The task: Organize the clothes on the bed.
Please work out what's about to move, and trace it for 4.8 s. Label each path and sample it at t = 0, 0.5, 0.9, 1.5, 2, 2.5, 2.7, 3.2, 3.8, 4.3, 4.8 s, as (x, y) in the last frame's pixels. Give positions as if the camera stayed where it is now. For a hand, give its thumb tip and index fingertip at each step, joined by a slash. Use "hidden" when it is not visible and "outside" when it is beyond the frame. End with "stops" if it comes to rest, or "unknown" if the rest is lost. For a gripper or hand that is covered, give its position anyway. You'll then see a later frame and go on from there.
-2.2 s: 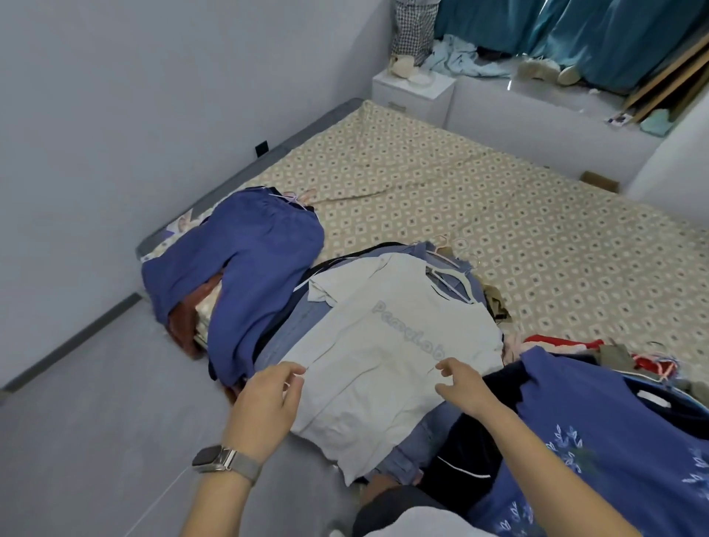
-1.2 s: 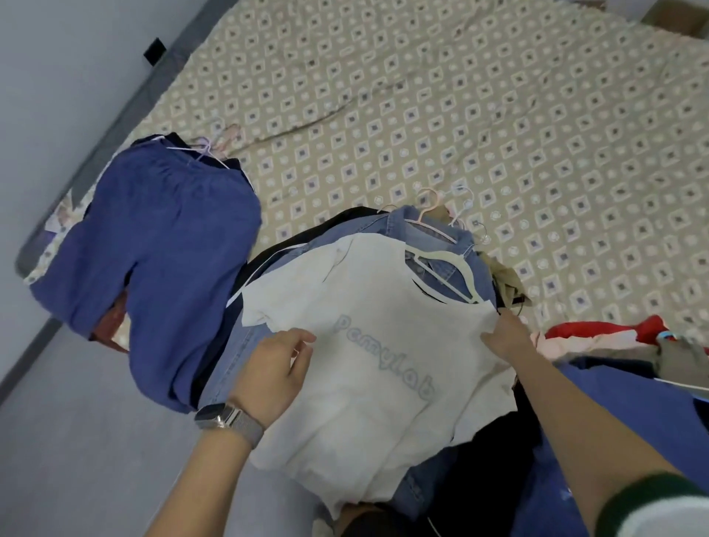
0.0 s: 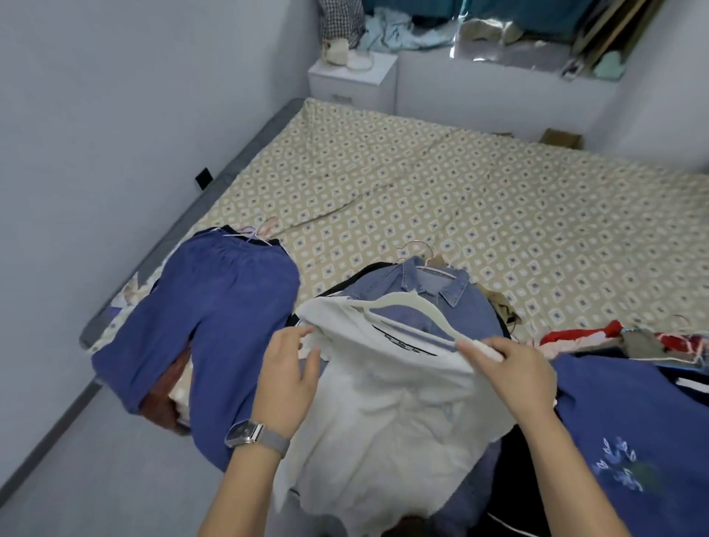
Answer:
white lettered T-shirt on hanger: (388, 415) (344, 502) outside outside outside outside outside outside outside (658, 485) (667, 463)
left hand: (316, 346)/(316, 331) (175, 435)/(183, 410) outside/(211, 521) outside unknown
right hand: (459, 340)/(471, 357) (419, 530)/outside outside unknown

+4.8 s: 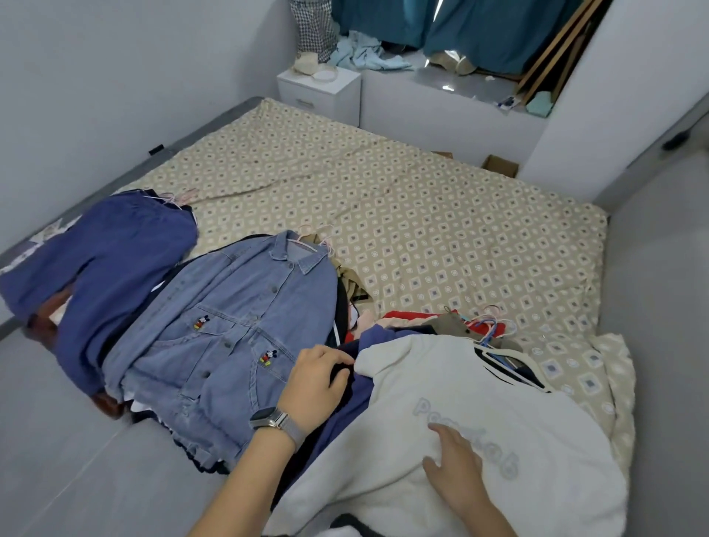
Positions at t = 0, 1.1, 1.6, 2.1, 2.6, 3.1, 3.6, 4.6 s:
blue denim jacket on hanger: (233, 338) (233, 338) (233, 338) (233, 338) (246, 312) (241, 303) (180, 321) outside
left hand: (343, 367)/(351, 358) (92, 351)/(105, 335) (174, 298)/(178, 280) (203, 282)/(205, 271) (209, 281)/(211, 272) (217, 286)/(223, 278) (141, 297)/(151, 284) outside
right hand: (423, 458)/(427, 423) (231, 366)/(243, 340) (292, 315)/(305, 301) (320, 291)/(332, 286) (310, 264)/(325, 269) (297, 266)/(308, 264) (223, 305)/(237, 307) outside

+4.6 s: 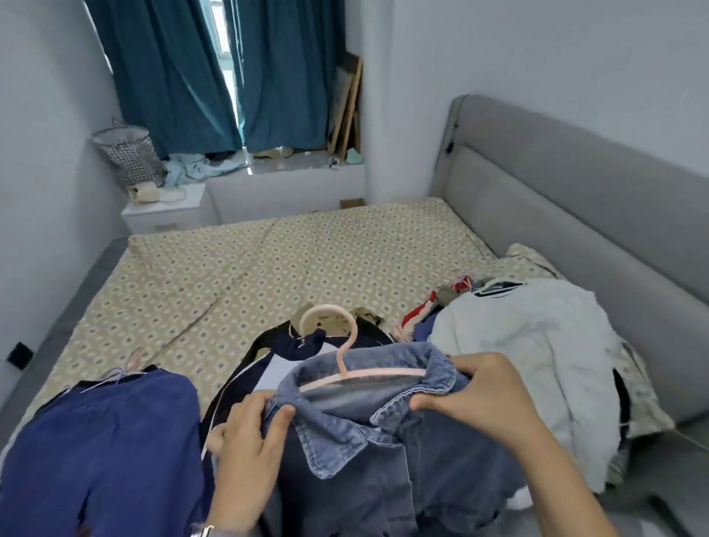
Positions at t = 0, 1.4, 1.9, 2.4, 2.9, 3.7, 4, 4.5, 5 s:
blue denim jacket on hanger: (382, 465) (686, 494) (611, 425) (567, 379) (578, 343) (511, 362) (502, 377) (486, 358) (486, 358)
left hand: (287, 411)/(287, 392) outside (663, 300)/(633, 309) (590, 260)/(582, 265) (581, 225)/(583, 230) (521, 266)/(511, 265) (524, 272)/(513, 271) (529, 274)/(519, 270) (520, 310)/(512, 300)
right hand: (417, 402)/(436, 390) outside outside (692, 277)/(683, 275) (662, 222)/(665, 220) (547, 264)/(539, 258) (563, 280)/(550, 270) (574, 285)/(565, 285) (567, 297)/(552, 289)

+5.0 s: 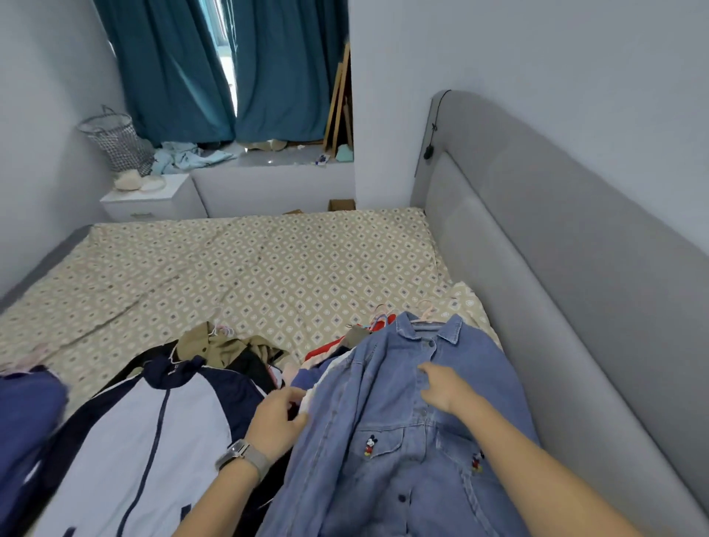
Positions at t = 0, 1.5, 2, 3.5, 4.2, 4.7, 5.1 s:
white and navy zip jacket on hanger: (150, 460) (150, 460) (168, 467) (59, 501) outside outside outside
left hand: (308, 409)/(308, 392) (116, 434)/(113, 427) (130, 413)/(126, 408) outside outside outside outside
right hand: (424, 389)/(420, 369) (228, 391)/(232, 381) (226, 381)/(229, 371) (53, 429)/(119, 421) outside outside outside

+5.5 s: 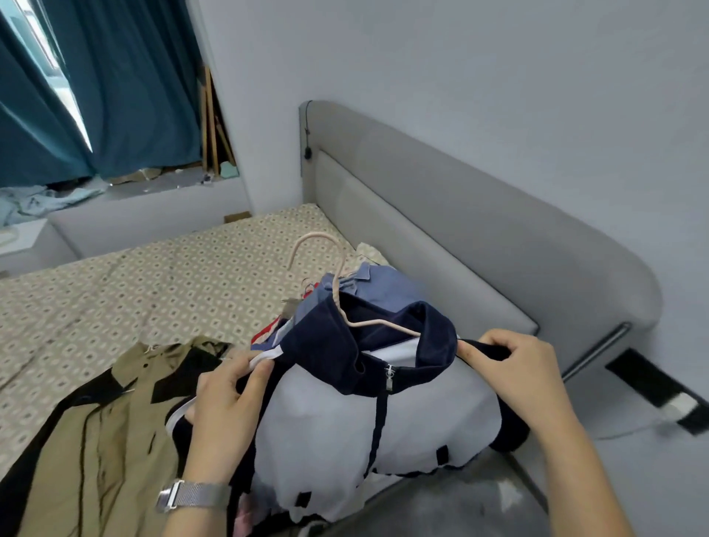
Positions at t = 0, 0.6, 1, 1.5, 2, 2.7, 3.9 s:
white and navy zip jacket on hanger: (377, 421) (382, 399) (369, 377) (367, 349) (361, 355) (351, 356) (351, 356)
left hand: (267, 355)/(282, 344) (294, 314)/(305, 311) (290, 288)/(301, 285) (305, 257)/(310, 258) (295, 272)/(293, 269) (248, 328)/(241, 322) outside
right hand: (450, 340)/(482, 366) (439, 301)/(459, 318) (413, 277)/(429, 291) (396, 247)/(413, 255) (383, 274)/(382, 267) (320, 300)/(313, 296) (190, 418)/(187, 406)

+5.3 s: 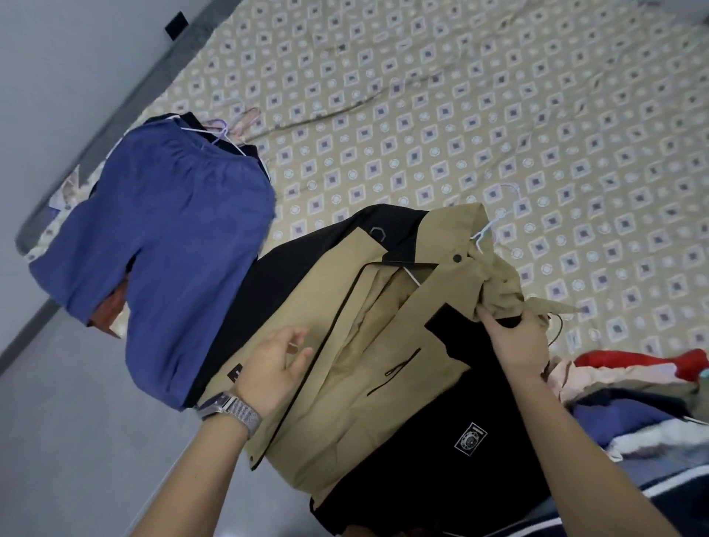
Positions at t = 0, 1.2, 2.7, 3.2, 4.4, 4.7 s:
khaki and black jacket on hanger: (388, 365) outside hidden hidden outside outside
left hand: (310, 345)/(310, 329) outside unknown

